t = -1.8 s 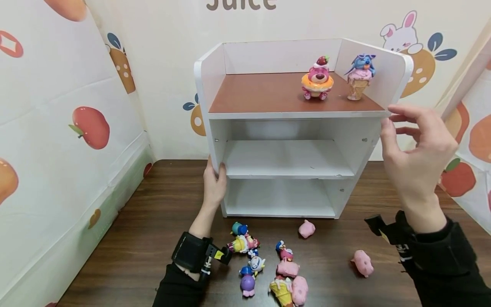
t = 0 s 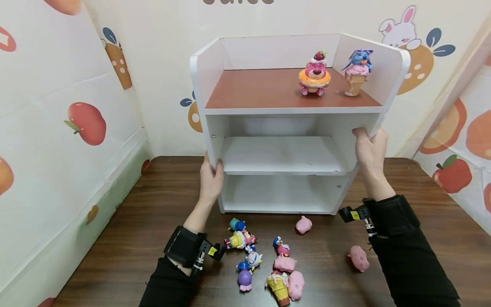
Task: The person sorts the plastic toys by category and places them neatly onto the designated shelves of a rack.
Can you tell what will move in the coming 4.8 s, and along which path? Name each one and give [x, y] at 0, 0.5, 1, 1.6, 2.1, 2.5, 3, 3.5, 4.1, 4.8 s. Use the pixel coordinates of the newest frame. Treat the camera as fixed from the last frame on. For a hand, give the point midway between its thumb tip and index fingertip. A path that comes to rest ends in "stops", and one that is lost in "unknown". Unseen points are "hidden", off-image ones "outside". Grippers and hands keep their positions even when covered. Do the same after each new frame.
yellow ice cream cone toy with white and red top: [278, 287] [278, 287] [278, 287] [278, 287] [278, 287] [278, 287] [281, 292] [282, 293] [272, 274] [277, 279]
left hand: [218, 153] [217, 154] [217, 174] [243, 208] [276, 258] [282, 285] [284, 300] [285, 293] [275, 279] [277, 283]

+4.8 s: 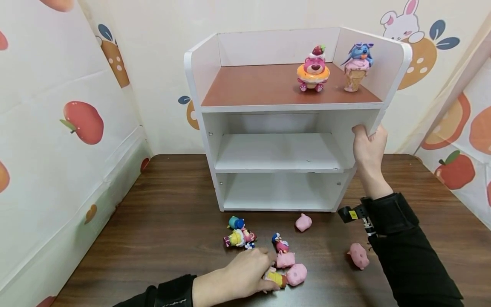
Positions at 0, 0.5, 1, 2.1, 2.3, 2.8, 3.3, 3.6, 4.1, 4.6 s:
yellow ice cream cone toy with white and red top: [275, 278] [274, 279] [268, 271] [271, 269] [273, 266] [274, 266] [274, 273] [274, 273] [274, 274] [274, 267]
left hand: [276, 282] [272, 289] [272, 276] [281, 276] [281, 272] [277, 276] [273, 279] [277, 280] [275, 279] [276, 271]

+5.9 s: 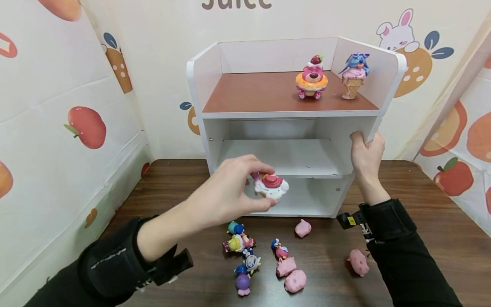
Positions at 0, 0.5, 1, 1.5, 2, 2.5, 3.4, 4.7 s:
yellow ice cream cone toy with white and red top: [271, 187] [271, 140] [263, 95] [265, 85] stops
left hand: [275, 190] [276, 144] [269, 96] [270, 80] [271, 78] [272, 77] [262, 48] [260, 183]

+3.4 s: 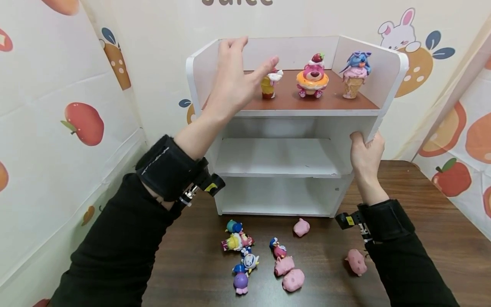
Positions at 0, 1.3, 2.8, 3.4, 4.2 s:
pink bear in yellow cone toy: [237, 242] [237, 242] [240, 245] [244, 244] [253, 223]
left hand: [263, 45] [259, 182] [249, 246] [248, 245] [258, 223]

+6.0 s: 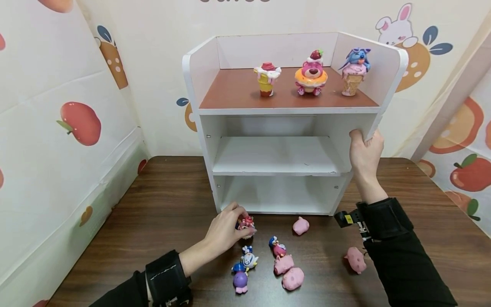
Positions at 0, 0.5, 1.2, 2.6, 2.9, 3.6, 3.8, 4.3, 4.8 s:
pink bear in yellow cone toy: [246, 225] [245, 226] [246, 225] hidden [217, 116] [220, 75] [225, 71] stops

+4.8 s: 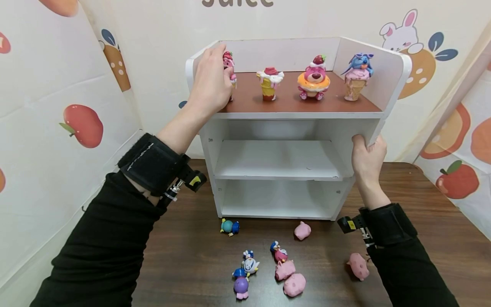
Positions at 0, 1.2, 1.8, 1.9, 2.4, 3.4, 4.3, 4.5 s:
left hand: [228, 54] [224, 69] [248, 164] [251, 177] [247, 215] [233, 229] stops

